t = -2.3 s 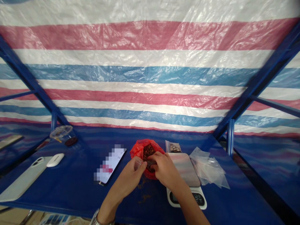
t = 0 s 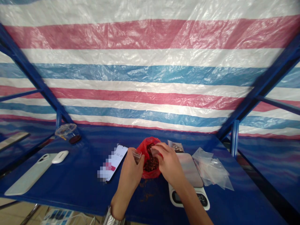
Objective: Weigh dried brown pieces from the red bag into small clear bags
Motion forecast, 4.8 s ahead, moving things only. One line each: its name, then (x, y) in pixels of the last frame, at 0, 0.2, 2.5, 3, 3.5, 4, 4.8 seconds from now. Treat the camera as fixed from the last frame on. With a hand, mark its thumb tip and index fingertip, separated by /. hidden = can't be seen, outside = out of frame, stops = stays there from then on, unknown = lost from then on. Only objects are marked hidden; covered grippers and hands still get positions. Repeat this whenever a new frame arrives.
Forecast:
small clear zip bag: (137, 157) (137, 160) hidden (134, 157) (134, 156) (139, 156) (144, 158)
small clear plastic scoop cup: (154, 151) (153, 155) (152, 161) (153, 161) (152, 162) (155, 150) (145, 154)
right hand: (159, 154)/(150, 148) (158, 159)/(149, 153) (158, 165)/(150, 156) (157, 164)/(148, 159) (155, 166)/(146, 162) (160, 153)/(154, 147) (155, 157)/(142, 149)

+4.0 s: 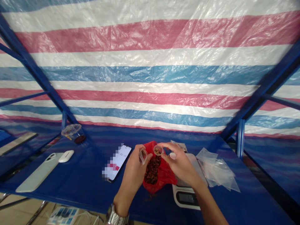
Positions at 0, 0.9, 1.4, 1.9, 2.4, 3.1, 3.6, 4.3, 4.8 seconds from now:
small clear zip bag: (143, 156) (147, 158) (148, 164) (140, 169) (148, 182) (140, 171) (136, 164) (141, 161) (139, 162)
small clear plastic scoop cup: (158, 150) (149, 154) (152, 160) (156, 155) (159, 164) (155, 156) (152, 155) (144, 157) (158, 154)
left hand: (150, 153)/(147, 150) (153, 155)/(151, 150) (156, 166)/(149, 152) (144, 165)/(145, 161) (149, 178)/(145, 173) (142, 164)/(139, 160) (141, 158)/(139, 149) (147, 158)/(145, 153) (144, 156)/(143, 156)
right hand: (163, 153)/(157, 147) (159, 157)/(146, 149) (154, 165)/(143, 157) (155, 161)/(151, 154) (165, 173)/(153, 167) (159, 161)/(149, 159) (156, 159)/(149, 155) (150, 162)/(136, 164) (163, 159)/(152, 154)

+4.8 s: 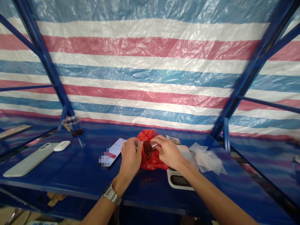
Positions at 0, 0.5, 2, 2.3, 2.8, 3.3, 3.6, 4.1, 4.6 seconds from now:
small clear zip bag: (136, 146) (137, 149) (132, 143) (140, 149) (180, 138) (183, 153) stops
left hand: (141, 143)/(140, 145) (142, 143)/(140, 147) (138, 139)/(135, 138) (141, 139)/(141, 136) (151, 148)/(151, 142) (170, 174)/(177, 172) (180, 188)/(190, 195) (172, 173)/(178, 179) (174, 170)/(181, 177)
right hand: (159, 146)/(149, 142) (157, 147)/(148, 146) (153, 147)/(145, 145) (146, 148)/(142, 135) (176, 137)/(175, 137) (196, 137)/(192, 134) (206, 139)/(199, 138) (201, 140)/(194, 140) (182, 153)/(183, 144)

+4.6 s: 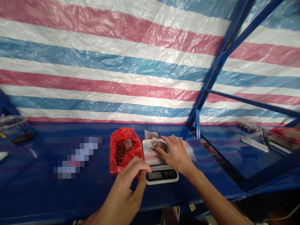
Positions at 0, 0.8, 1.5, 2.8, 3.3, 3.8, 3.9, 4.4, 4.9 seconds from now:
small clear zip bag: (159, 146) (129, 151) (134, 146) (134, 154) (158, 151) stops
left hand: (146, 169)/(152, 176) (123, 153)/(125, 144) (123, 148)/(116, 141) (131, 147)/(133, 145) (128, 145)/(128, 142) (134, 152)/(136, 149) (138, 162)/(142, 156) (123, 163)/(135, 159) (130, 167)/(142, 158)
right hand: (158, 148)/(160, 138) (130, 153)/(126, 150) (133, 146)/(132, 143) (138, 145)/(138, 147) (160, 138)/(157, 140) (169, 135)/(165, 133) (169, 135)/(165, 134) (170, 136)/(166, 135) (164, 140)/(164, 139)

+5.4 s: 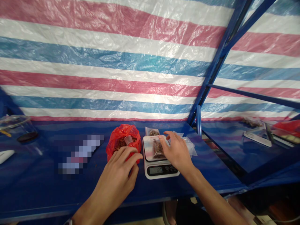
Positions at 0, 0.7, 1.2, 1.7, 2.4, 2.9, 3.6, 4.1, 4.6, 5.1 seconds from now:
small clear zip bag: (158, 148) (158, 148) (158, 148) (145, 141) (133, 158) (127, 143) (125, 145) (130, 146) (130, 142) (124, 146)
left hand: (134, 161)/(143, 159) (134, 160)/(142, 160) (132, 159)/(140, 159) (133, 151)/(133, 142) (133, 149)/(133, 152) (120, 141)/(121, 141) (117, 152)/(117, 141) (117, 147)/(119, 144) (117, 147)/(115, 148) (118, 142)/(124, 140)
right hand: (161, 137)/(164, 134) (161, 137)/(164, 133) (157, 141)/(162, 135) (148, 146)/(146, 134) (140, 149)/(138, 149) (131, 155)/(132, 139) (134, 147)/(127, 142) (135, 150)/(127, 145) (137, 147)/(130, 141) (130, 145)/(131, 142)

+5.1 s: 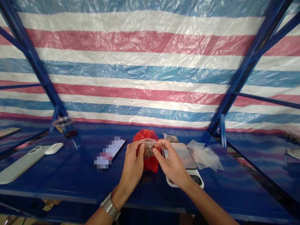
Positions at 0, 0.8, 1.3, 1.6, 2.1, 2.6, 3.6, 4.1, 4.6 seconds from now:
small clear zip bag: (148, 149) (156, 153) (159, 155) (160, 156) (171, 154) (181, 157) (181, 157) (179, 155) (163, 154)
left hand: (143, 144)/(147, 143) (152, 146)/(156, 145) (156, 147)/(159, 148) (157, 149)/(159, 151) (158, 149)/(158, 144) (151, 148)/(152, 145) (153, 150)/(153, 147) (157, 149)/(157, 148) (162, 153)/(162, 155)
right hand: (154, 149)/(155, 146) (162, 143)/(161, 147) (162, 146)/(159, 148) (162, 147)/(159, 150) (173, 143)/(170, 144) (193, 135)/(189, 134) (187, 140)/(186, 140) (176, 150)/(176, 143) (168, 155)/(163, 151)

